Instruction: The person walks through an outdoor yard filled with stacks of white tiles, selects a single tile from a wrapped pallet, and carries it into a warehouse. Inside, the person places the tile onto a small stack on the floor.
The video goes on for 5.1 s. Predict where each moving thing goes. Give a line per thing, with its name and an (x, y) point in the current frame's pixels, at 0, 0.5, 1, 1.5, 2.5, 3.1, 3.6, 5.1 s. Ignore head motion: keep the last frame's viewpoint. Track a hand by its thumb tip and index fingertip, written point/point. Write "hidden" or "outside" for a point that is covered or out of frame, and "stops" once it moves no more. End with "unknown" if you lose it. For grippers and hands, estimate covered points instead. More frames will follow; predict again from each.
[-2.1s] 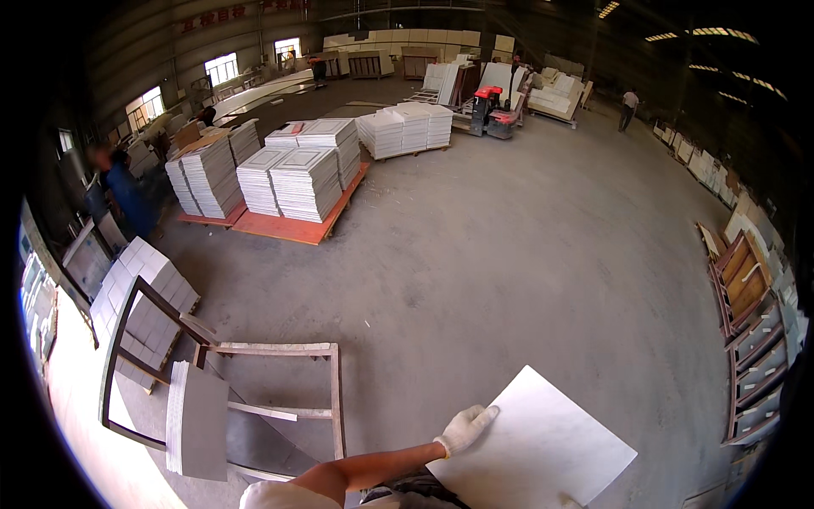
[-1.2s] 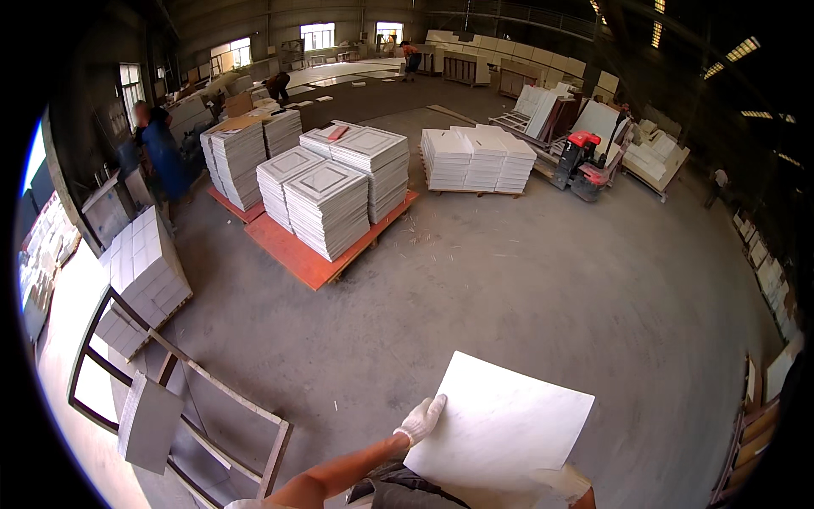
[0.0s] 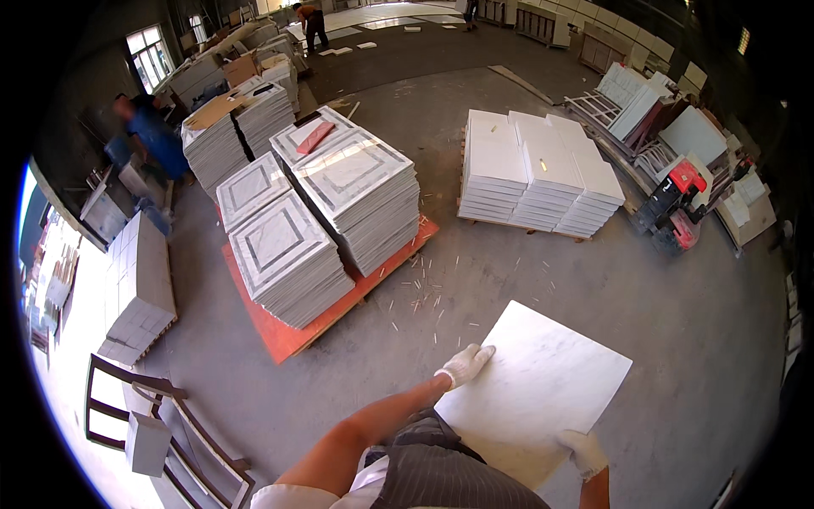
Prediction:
white marble tile: (533, 392) (553, 236) (524, 158) (495, 112) (454, 61) (425, 47) (425, 39) (392, 17)
left hand: (490, 349)/(479, 353) (424, 280)/(420, 290) (416, 263)/(415, 276) (396, 170)/(396, 180) (392, 108)/(392, 114) (367, 86)/(368, 90) (374, 70)/(374, 75) (357, 44)/(358, 43)
right hand: (562, 434)/(560, 430) (580, 251)/(578, 252) (544, 159)/(542, 159) (513, 111)/(511, 112) (467, 60)/(465, 63) (433, 43)/(434, 47) (429, 36)/(430, 41) (395, 15)/(396, 17)

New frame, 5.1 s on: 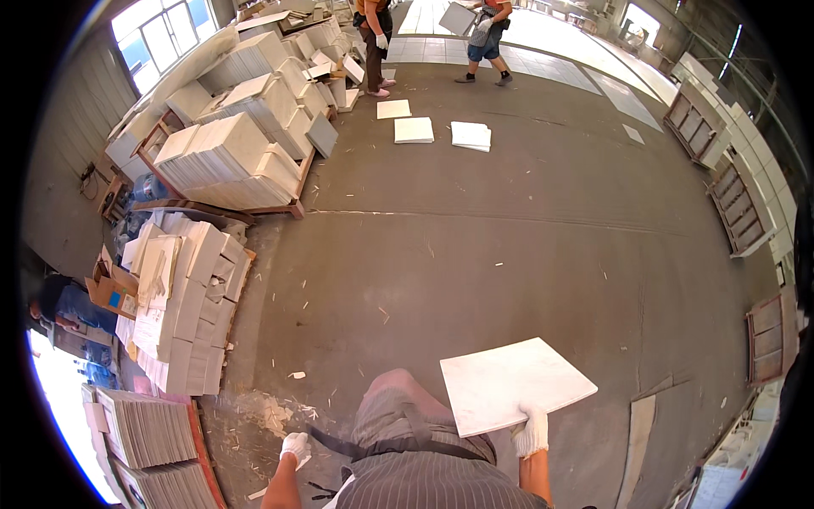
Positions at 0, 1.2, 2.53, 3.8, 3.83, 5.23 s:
white marble tile: (514, 384) (497, 101) (475, 141) (471, 163) stops
left hand: (307, 437)/(308, 440) (475, 99)/(480, 103) (461, 138)/(458, 141) (455, 160)/(454, 165) stops
right hand: (524, 403)/(525, 395) (515, 106)/(510, 113) (493, 141)/(495, 147) (488, 160)/(490, 167) stops

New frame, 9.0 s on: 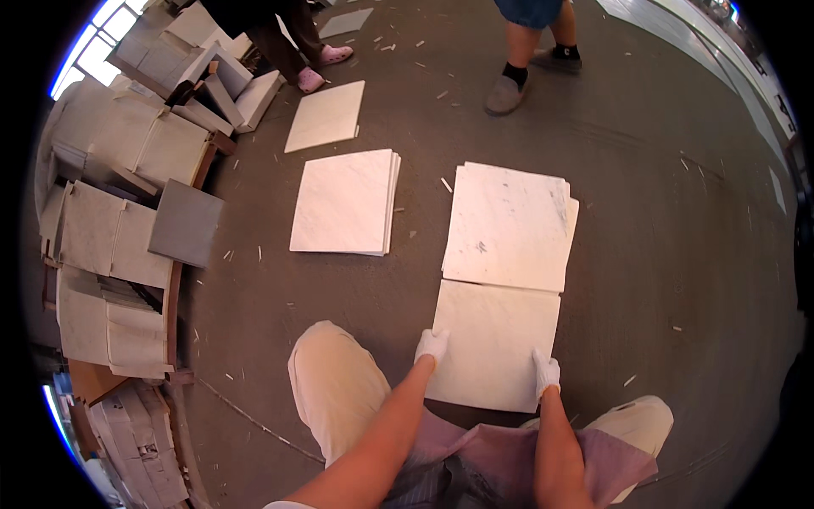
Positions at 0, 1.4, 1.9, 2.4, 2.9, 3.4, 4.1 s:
white marble tile: (492, 347) (487, 349) (498, 355) (506, 313) (507, 322) (503, 332) (497, 351)
left hand: (444, 330)/(429, 333) (443, 336)/(427, 339) (445, 336)/(435, 345) (450, 304)/(456, 311) (444, 307)/(455, 309) (444, 309)/(446, 317) (445, 326)/(444, 336)
right hand: (535, 350)/(540, 356) (537, 350)/(539, 360) (564, 351)/(547, 363) (573, 310)/(571, 318) (578, 318)/(578, 322) (568, 331)/(564, 338) (553, 352)/(551, 361)

